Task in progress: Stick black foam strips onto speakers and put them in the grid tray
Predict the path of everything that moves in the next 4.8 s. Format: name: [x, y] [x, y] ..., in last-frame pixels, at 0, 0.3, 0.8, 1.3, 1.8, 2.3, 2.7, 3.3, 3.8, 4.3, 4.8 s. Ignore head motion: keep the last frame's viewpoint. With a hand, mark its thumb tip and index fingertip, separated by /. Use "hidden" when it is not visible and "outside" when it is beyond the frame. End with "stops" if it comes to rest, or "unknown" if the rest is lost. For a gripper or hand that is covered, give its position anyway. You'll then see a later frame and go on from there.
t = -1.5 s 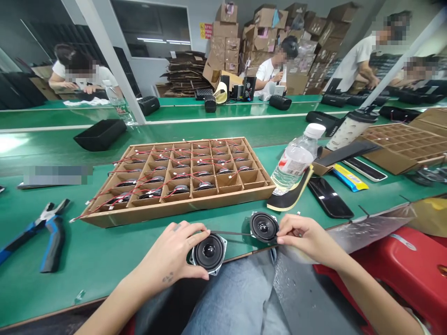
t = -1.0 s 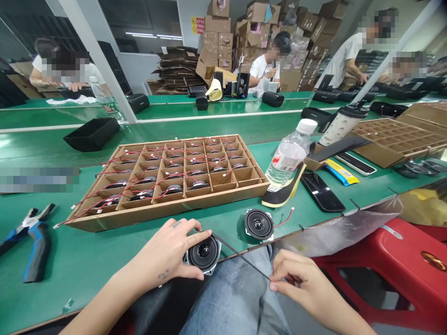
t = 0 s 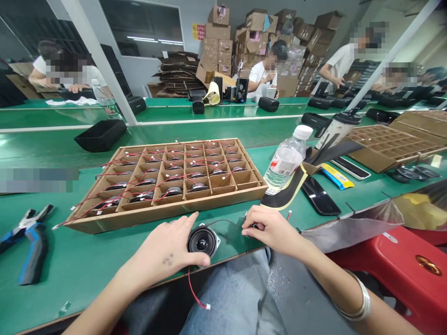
black speaker with red wire: [203, 244] [201, 245] [202, 248] [205, 250] [206, 251] [207, 249] [206, 251] [202, 252] [183, 262] [181, 263] [184, 266]
thin black foam strip: [225, 221] [225, 222] [224, 229] [226, 238] [224, 251] [218, 225] [222, 231] [215, 234] [199, 241] [202, 247] [205, 252]
left hand: [210, 255]/[199, 213] [193, 259]/[204, 224] [193, 262]/[206, 234] [195, 263]/[210, 231] [199, 264]/[215, 236] [208, 270]/[208, 221] [199, 274]/[213, 233] [198, 278]/[206, 235] [182, 288]/[190, 244] [183, 291]/[193, 246] [181, 291]/[195, 245]
right hand: [243, 230]/[246, 233] [245, 222]/[248, 225] [244, 232]/[248, 233] [241, 246]/[245, 247] [231, 271]/[233, 269] [226, 222]/[222, 226] [230, 229]/[233, 231] [226, 237]/[227, 239] [209, 242]/[208, 246] [212, 249]/[210, 252] [211, 252]/[208, 258]

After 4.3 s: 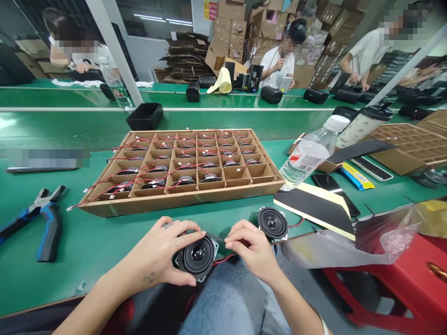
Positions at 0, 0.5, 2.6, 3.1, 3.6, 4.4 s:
black speaker with red wire: [198, 254] [199, 257] hidden [236, 102] [240, 111] [244, 122]
right hand: [226, 241]/[224, 245] [225, 245]/[221, 250] [385, 184]/[369, 184] [359, 186]/[347, 190] [359, 184]/[349, 190] [281, 185]/[278, 191]

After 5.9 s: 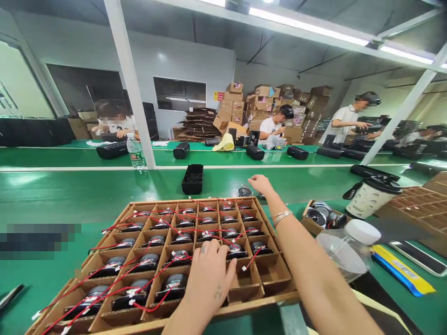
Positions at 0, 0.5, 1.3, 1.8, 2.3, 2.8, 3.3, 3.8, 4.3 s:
black speaker with red wire: [261, 195] [310, 208] stops
black speaker with red wire: [235, 251] [239, 253] [247, 257] outside stops
black speaker with red wire: [261, 248] [271, 257] [301, 284] outside outside outside outside outside outside
left hand: [232, 257]/[229, 253] [232, 240]/[225, 242] [239, 227]/[235, 233] [205, 330]/[212, 324] outside outside outside outside outside
right hand: [248, 182]/[251, 181] [265, 250]/[252, 249] [297, 242]/[287, 247] [328, 334]/[309, 322] outside/[311, 326] [338, 334]/outside [326, 327]/outside unknown

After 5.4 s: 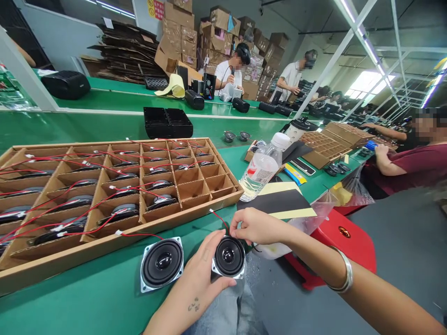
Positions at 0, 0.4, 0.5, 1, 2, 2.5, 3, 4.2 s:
thin black foam strip: [228, 229] [227, 230] [227, 230] [236, 236] [273, 255] [276, 280] [272, 295] [264, 225]
left hand: [227, 274]/[226, 233] [227, 274]/[225, 233] [228, 275]/[225, 233] [223, 273]/[226, 241] [233, 271]/[232, 237] [231, 265]/[235, 237] [231, 265]/[237, 241] [228, 274]/[229, 234]
right hand: [236, 233]/[233, 238] [236, 233]/[232, 238] [236, 233]/[232, 238] [246, 240]/[244, 241] [317, 277]/[313, 281] [318, 331]/outside outside [300, 222]/[303, 225]

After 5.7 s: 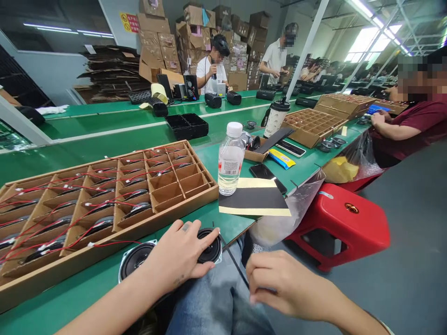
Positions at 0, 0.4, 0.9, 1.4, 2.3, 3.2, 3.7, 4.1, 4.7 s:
thin black foam strip: [237, 265] [225, 221] [227, 222] [229, 228] [228, 237] [220, 226] [216, 220] [217, 222] [217, 226]
left hand: [211, 263]/[219, 231] [211, 258]/[211, 219] [198, 262]/[209, 227] [199, 264]/[209, 229] [206, 266]/[211, 230] [216, 248]/[200, 213] [201, 261]/[210, 225] [204, 262]/[207, 227] [207, 261]/[209, 227]
right hand: [248, 293]/[255, 298] [244, 224]/[250, 224] [245, 223]/[252, 223] [246, 237]/[252, 239] [242, 252]/[246, 252] [224, 236]/[219, 226] [225, 222]/[224, 219] [225, 218]/[226, 219] [224, 228]/[226, 228]

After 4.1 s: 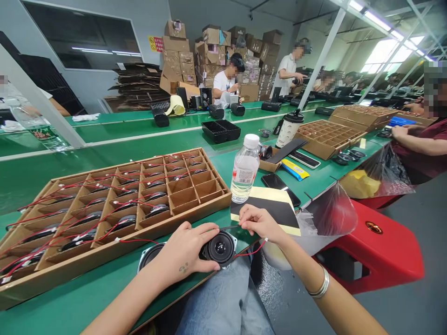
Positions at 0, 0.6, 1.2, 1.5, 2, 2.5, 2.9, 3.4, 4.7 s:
black speaker with red wire: [221, 248] [221, 250] [222, 252] [223, 252] [223, 252] [224, 253] [227, 254] [227, 253] [212, 236]
thin black foam strip: [230, 228] [231, 232] [228, 230] [228, 230] [231, 233] [232, 236] [233, 238] [233, 240] hidden
left hand: [217, 268]/[220, 233] [220, 267]/[222, 233] [222, 268]/[219, 237] [221, 268]/[217, 237] [223, 269]/[222, 235] [225, 268]/[224, 234] [230, 268]/[228, 234] [232, 268]/[230, 237] [212, 247]/[212, 224]
right hand: [239, 225]/[240, 226] [238, 235]/[239, 236] [233, 227]/[234, 229] [231, 223]/[232, 225] [237, 231]/[237, 235] [237, 234]/[237, 241] [234, 238]/[236, 243] [235, 243]/[233, 247] [242, 214]/[228, 210]

